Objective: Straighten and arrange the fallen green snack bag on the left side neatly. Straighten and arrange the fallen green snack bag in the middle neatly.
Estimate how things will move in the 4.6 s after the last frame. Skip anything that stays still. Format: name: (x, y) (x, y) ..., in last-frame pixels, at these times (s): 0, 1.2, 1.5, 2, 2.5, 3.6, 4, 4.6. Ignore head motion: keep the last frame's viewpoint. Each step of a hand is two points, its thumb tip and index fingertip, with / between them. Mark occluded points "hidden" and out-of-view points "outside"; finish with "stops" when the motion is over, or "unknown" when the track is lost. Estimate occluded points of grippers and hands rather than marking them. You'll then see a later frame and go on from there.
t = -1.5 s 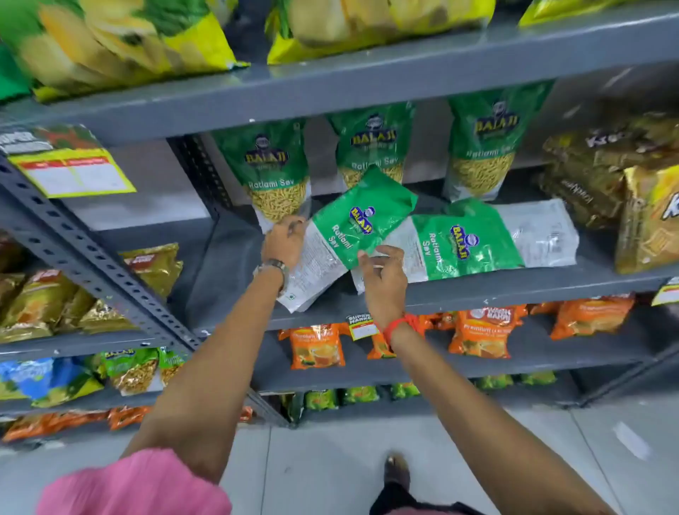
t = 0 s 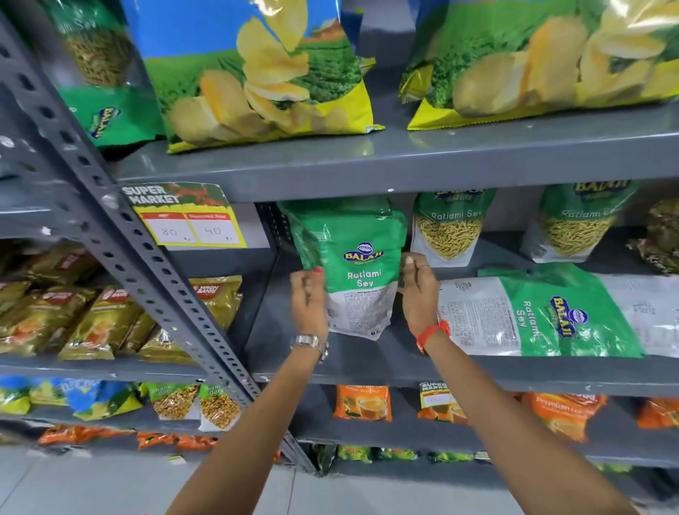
green Balaji Ratlami Sev bag: (352, 265) (333, 262) (333, 263) (330, 293) (324, 293) stops
green Balaji Ratlami Sev bag: (536, 315) (536, 315) (536, 315) (536, 315) (517, 317) (457, 257) (452, 251) (448, 265)
left hand: (320, 269)/(317, 274) (297, 263)/(312, 254) (296, 259)/(308, 263) (287, 290)/(294, 288) (440, 334)/(447, 329) (419, 267)/(413, 258) (417, 272)/(406, 263) (481, 291)/(432, 251)
right hand: (408, 262)/(397, 261) (369, 250)/(367, 244) (381, 256)/(369, 255) (383, 295)/(378, 286) (534, 355)/(551, 376) (529, 247)/(531, 241) (525, 244)/(525, 241) (476, 278)/(494, 253)

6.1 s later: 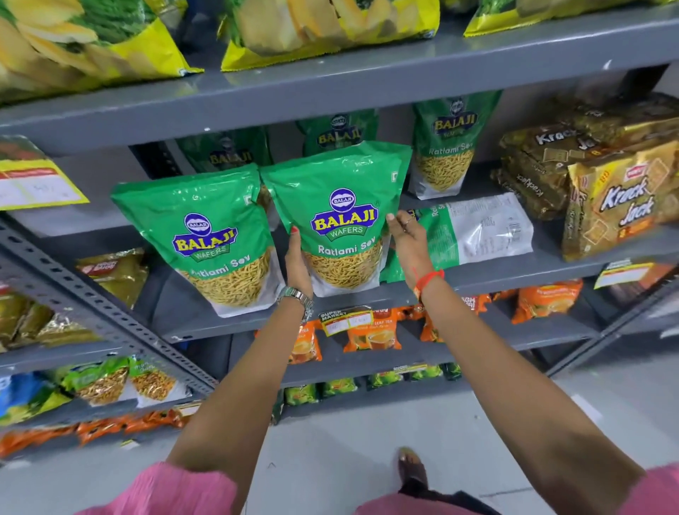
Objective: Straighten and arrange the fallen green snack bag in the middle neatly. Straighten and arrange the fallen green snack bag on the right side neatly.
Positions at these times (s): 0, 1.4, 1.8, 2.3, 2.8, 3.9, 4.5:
green Balaji Ratlami Sev bag: (462, 234) (476, 220) (473, 168) (498, 168) (482, 180) (497, 186) (508, 188)
left hand: (297, 232)/(297, 226) (441, 250)/(438, 247) (414, 174)/(412, 180) (475, 176)/(455, 175) (478, 207)/(447, 186) (440, 182)/(450, 172) (338, 265)/(318, 267)
right hand: (389, 223)/(381, 222) (485, 196)/(486, 194) (505, 170)/(495, 176) (519, 187)/(512, 190) (481, 201)/(497, 185) (524, 192)/(507, 188) (425, 255)/(433, 237)

